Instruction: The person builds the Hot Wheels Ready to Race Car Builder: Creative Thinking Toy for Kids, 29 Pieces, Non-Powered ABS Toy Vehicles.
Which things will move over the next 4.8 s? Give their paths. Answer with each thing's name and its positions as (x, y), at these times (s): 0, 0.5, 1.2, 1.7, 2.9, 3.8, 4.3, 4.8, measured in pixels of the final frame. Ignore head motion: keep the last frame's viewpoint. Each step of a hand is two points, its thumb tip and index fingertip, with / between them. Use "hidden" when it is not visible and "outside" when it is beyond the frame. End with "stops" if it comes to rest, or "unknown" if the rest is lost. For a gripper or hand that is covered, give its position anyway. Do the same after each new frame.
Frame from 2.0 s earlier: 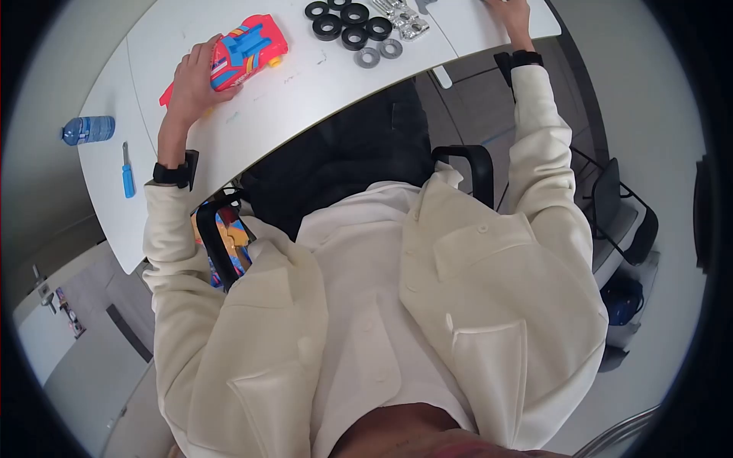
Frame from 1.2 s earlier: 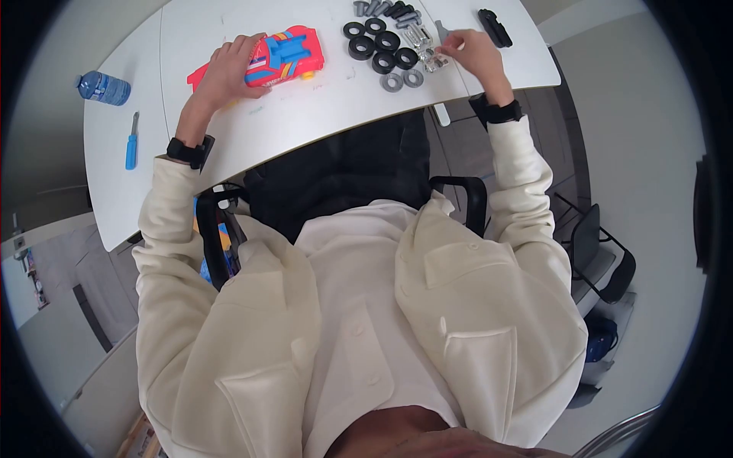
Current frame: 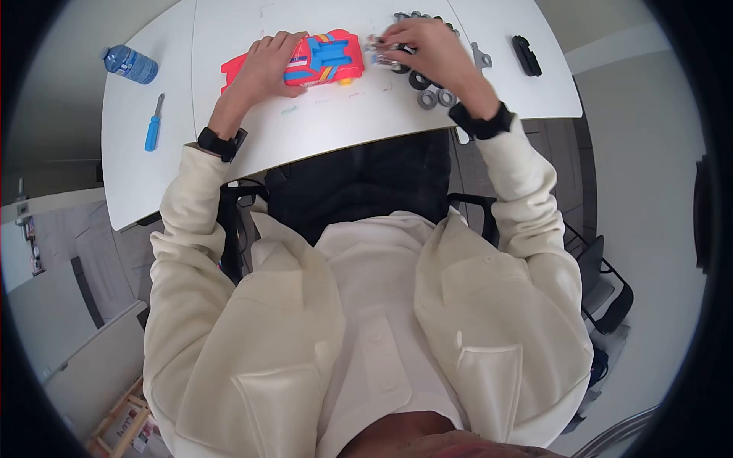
red toy car body: (295, 64) (291, 66) (295, 69) (303, 64) (271, 72) (307, 64) stops
chrome engine piece with pipes: (386, 50) (330, 51) (330, 55) (340, 58) stops
chrome engine block with holes: (471, 87) (471, 87) (471, 87) (471, 87) (244, 63) (267, 67) stops
left hand: (297, 81)/(305, 32) (297, 81)/(305, 30) (299, 82)/(306, 32) (301, 87)/(306, 34) (240, 67)/(237, 43) (261, 86)/(260, 42) (267, 86)/(275, 39) (263, 87)/(270, 38)
right hand: (388, 50)/(386, 38) (335, 49)/(333, 40) (333, 52)/(329, 44) (491, 77)/(474, 65) (328, 79)/(323, 31) (429, 35)/(432, 22) (461, 41)/(457, 33) (461, 44)/(460, 34)

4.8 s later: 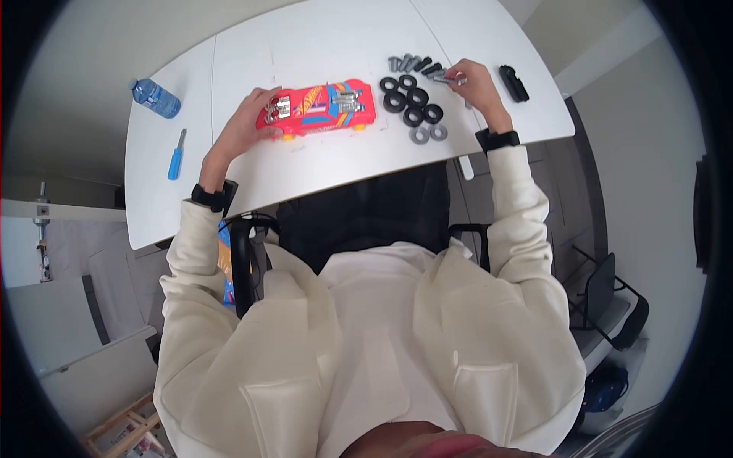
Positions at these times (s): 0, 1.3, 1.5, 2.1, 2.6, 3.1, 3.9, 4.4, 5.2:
gray plastic bolt: (447, 80) (272, 103) (273, 106) (274, 101) (273, 99) (272, 99) hidden hidden hidden
gray plastic bolt: (438, 74) (438, 74) (438, 74) (438, 74) (438, 74) (439, 74) (364, 81) (257, 103) (272, 103)
left hand: (276, 128)/(281, 85) (271, 99)/(278, 91) (271, 93)/(283, 90) (275, 99)/(270, 93) (275, 99)/(273, 93) (273, 99)/(271, 90) (302, 101)/(305, 73) (263, 101)/(261, 85) (268, 111)/(277, 104)

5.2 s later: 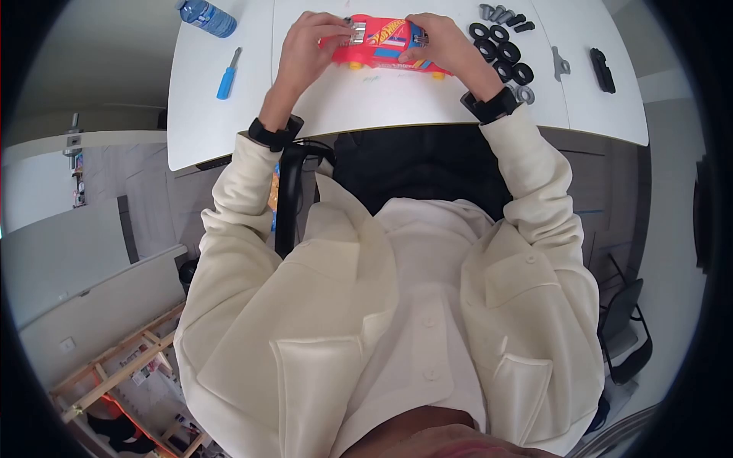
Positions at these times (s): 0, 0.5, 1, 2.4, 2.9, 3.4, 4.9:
wide black tire: (508, 53) (508, 53) (508, 53) (504, 54) (420, 22) stops
left hand: (341, 32)/(352, 26) (348, 36)/(343, 25) (376, 41)/(361, 7) (397, 52)/outside (390, 55)/outside (395, 59)/outside (398, 58)/outside
right hand: (400, 55)/(409, 15) (399, 54)/(410, 17) (396, 52)/(418, 28) (498, 54)/(513, 43) (423, 25)/(424, 8) (412, 24)/(414, 9) (516, 38)/(515, 37)

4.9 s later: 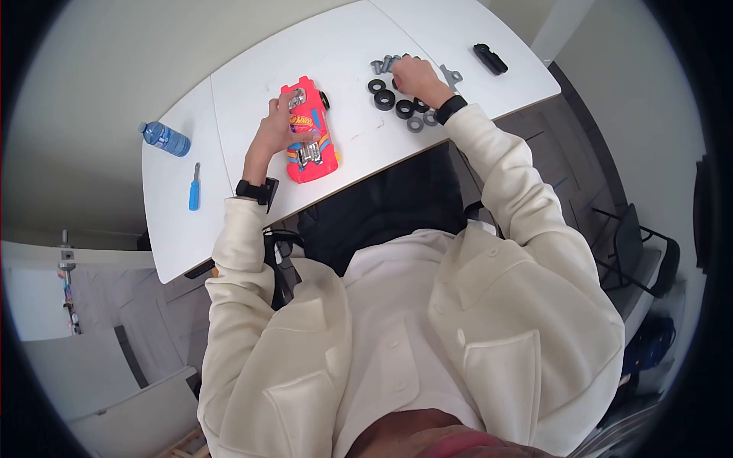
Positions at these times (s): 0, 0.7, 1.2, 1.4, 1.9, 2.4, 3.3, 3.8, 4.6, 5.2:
thin black wheel ring: (397, 84) (325, 98) (326, 100) (327, 102) hidden hidden hidden hidden hidden hidden
black plastic bolt: (412, 63) (412, 63) (412, 63) (412, 63) (412, 63) (415, 69) (331, 98) stops
left hand: (318, 135)/(294, 92) (317, 136)/(295, 92) (317, 140)/(318, 82) (314, 141)/(322, 92) (317, 142)/(318, 94) (317, 141)/(318, 94) (318, 144)/(317, 96) (317, 143)/(312, 90) (319, 144)/(309, 84) (321, 145)/(313, 84)
right hand: (403, 77)/(402, 76) (328, 99)/(328, 92) (329, 100)/(326, 97) (332, 100)/(329, 97) (370, 67)/(362, 60) (425, 66)/(419, 61) (336, 96)/(332, 89) (337, 100)/(338, 96) (327, 94)/(325, 91) (328, 96)/(329, 97)

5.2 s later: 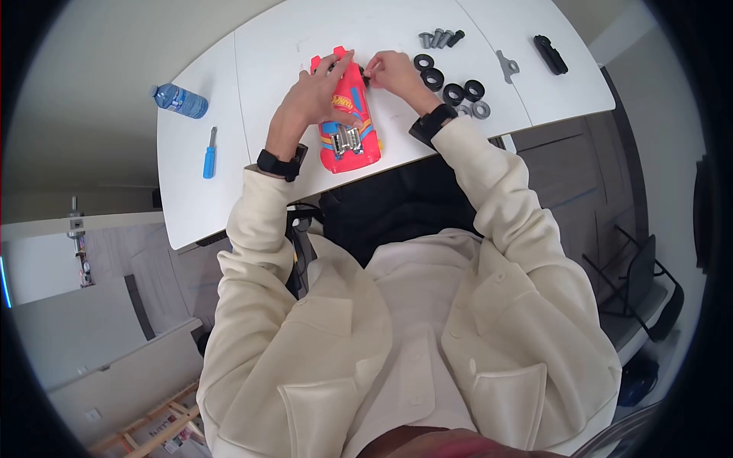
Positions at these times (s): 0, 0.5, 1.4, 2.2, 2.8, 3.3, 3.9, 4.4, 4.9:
red toy car body: (345, 111) (345, 112) (331, 119) (341, 110) (343, 108) stops
wide black tire: (432, 79) (432, 79) (357, 73) (298, 97) (316, 92) hidden hidden hidden hidden
thin black wheel ring: (424, 63) (424, 63) (424, 63) (424, 63) (424, 63) (424, 63) (417, 60) (401, 64) (294, 81)
left hand: (353, 123)/(350, 52) (353, 124)/(353, 51) (329, 97)/(328, 59) (298, 97)/(291, 101) (310, 88)/(313, 85) (316, 91)/(317, 84) (300, 77)/(303, 71) (317, 85)/(319, 74) (295, 84)/(285, 69)
right hand: (366, 67)/(367, 68) (367, 73)/(371, 74) (370, 77)/(354, 70) (325, 123)/(346, 59) (326, 121)/(347, 60) (328, 118)/(359, 58) (419, 56)/(414, 58) (394, 66)/(390, 52) (327, 71)/(343, 50)

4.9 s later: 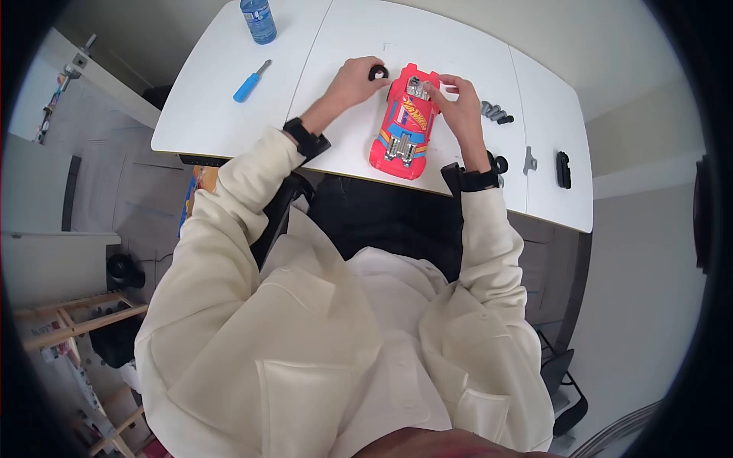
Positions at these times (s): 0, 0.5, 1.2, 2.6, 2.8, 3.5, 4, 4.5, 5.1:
thin black wheel ring: (378, 72) (387, 89) (389, 89) hidden hidden hidden hidden hidden hidden
black plastic bolt: (505, 120) (505, 120) (505, 120) (505, 120) (505, 120) (511, 128) (415, 87) (382, 89) (383, 89)
left hand: (384, 76)/(384, 59) (382, 90)/(393, 78) (385, 91)/(394, 80) (393, 50)/(399, 44) (380, 24)/(388, 24) (408, 57)/(414, 53) (415, 83)/(414, 85) (382, 86)/(383, 81) (383, 83)/(384, 85)
right hand: (423, 86)/(439, 78) (419, 104)/(427, 99) (420, 103)/(426, 98) (532, 149)/(534, 144) (527, 135)/(530, 124) (516, 135)/(518, 127) (417, 105)/(424, 94) (415, 110)/(438, 103) (413, 110)/(437, 101)

